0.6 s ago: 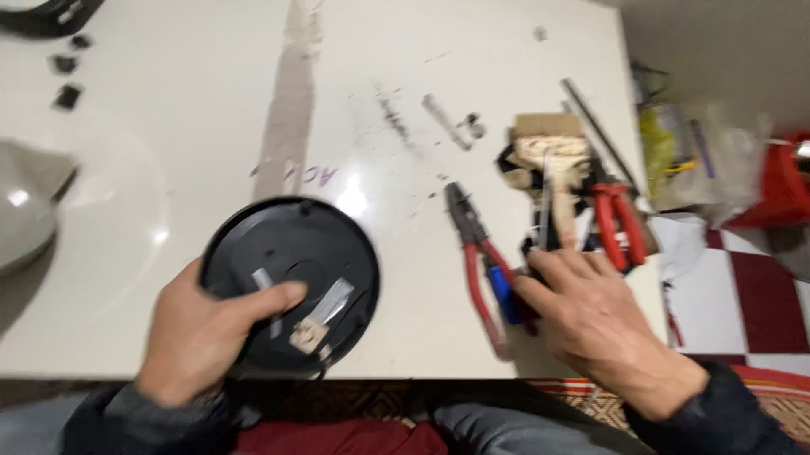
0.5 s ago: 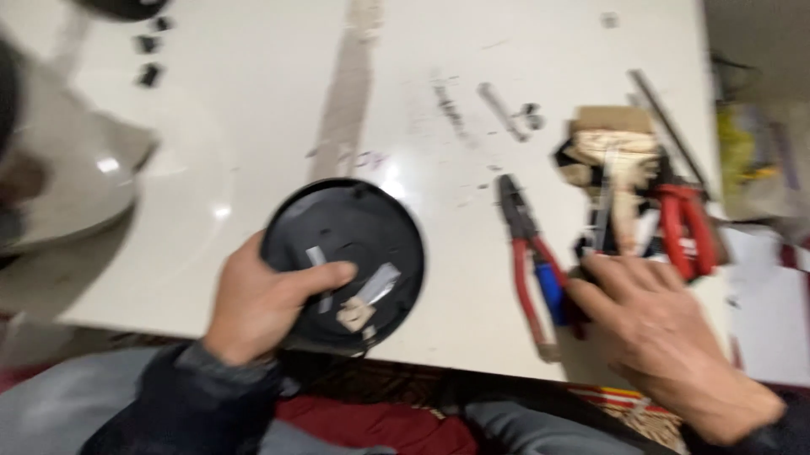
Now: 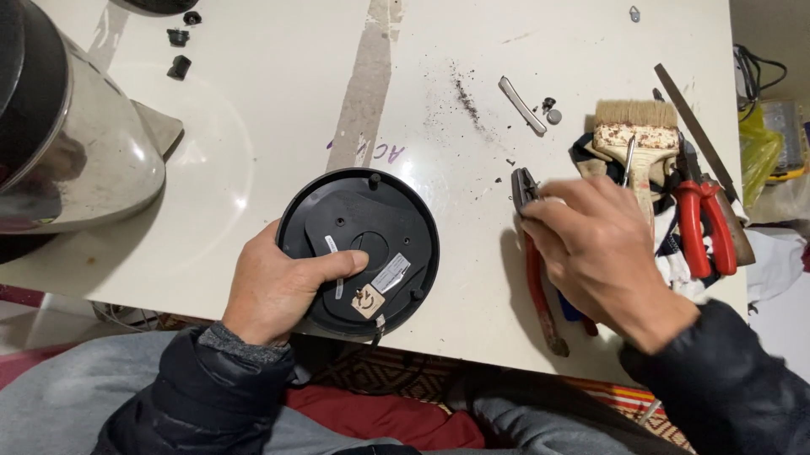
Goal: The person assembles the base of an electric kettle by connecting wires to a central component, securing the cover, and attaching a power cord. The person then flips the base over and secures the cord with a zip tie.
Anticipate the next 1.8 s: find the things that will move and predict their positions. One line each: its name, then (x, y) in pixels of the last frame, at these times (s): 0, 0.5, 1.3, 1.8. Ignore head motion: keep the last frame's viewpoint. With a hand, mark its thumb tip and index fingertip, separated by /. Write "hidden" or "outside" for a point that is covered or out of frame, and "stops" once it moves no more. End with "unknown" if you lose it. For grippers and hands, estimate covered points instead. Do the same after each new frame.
right hand: (526, 224)/(528, 210) (519, 203)/(533, 188) (517, 167)/(524, 166) (525, 168)/(537, 175)

